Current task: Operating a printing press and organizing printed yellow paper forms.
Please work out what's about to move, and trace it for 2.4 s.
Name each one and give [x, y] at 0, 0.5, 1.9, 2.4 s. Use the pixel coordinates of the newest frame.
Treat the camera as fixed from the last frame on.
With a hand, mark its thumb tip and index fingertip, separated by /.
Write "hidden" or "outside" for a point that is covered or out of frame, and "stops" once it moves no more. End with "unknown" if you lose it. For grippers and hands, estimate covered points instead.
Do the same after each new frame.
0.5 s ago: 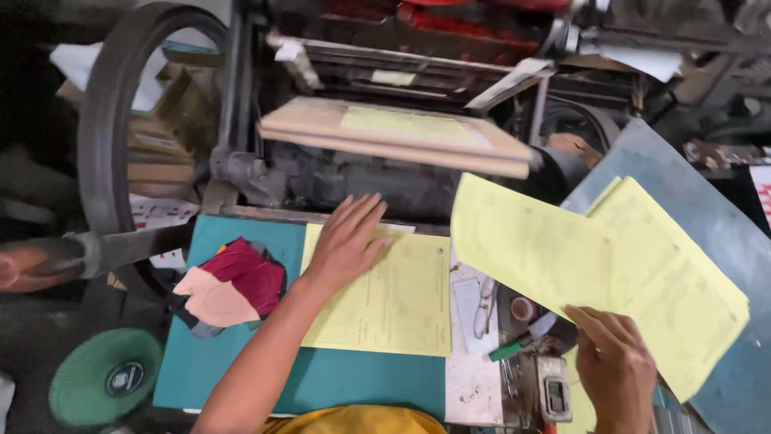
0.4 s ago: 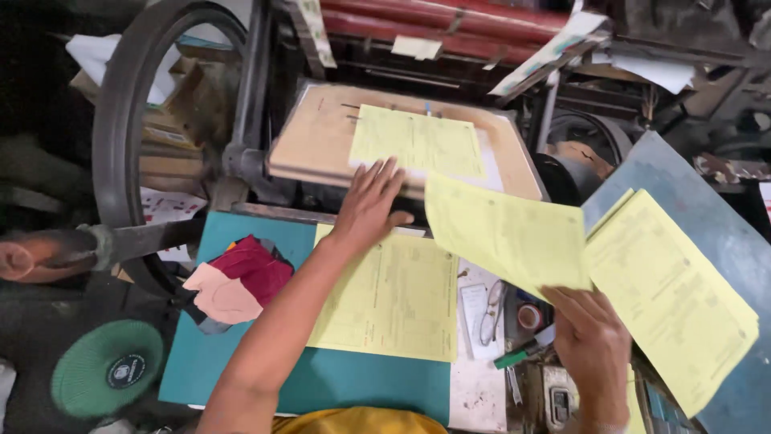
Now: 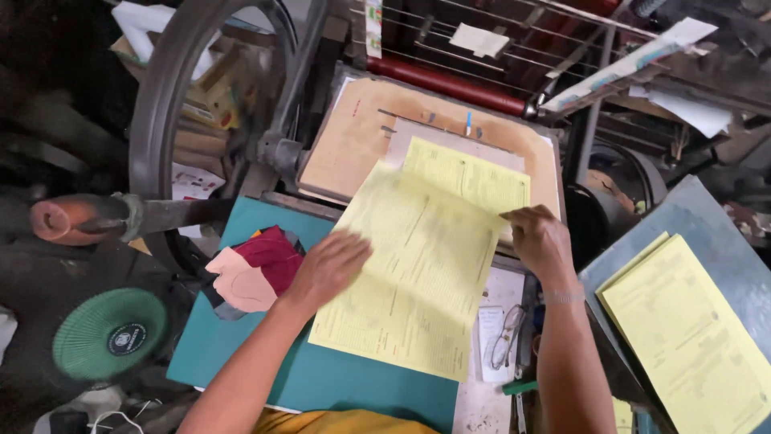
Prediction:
yellow paper form: [407, 271] [400, 309] [400, 309] hidden
yellow paper form: [467, 183] [451, 164] [436, 177] [406, 302]
yellow paper form: [689, 338] [689, 338] [505, 222] [456, 164]
left hand: [358, 264]/[368, 247] [346, 378]/[332, 302] [408, 229]/[410, 201] [336, 344]/[346, 319]
right hand: [521, 218]/[507, 214] [494, 249]/[495, 228] [557, 275]/[539, 266] [500, 200]/[488, 193]

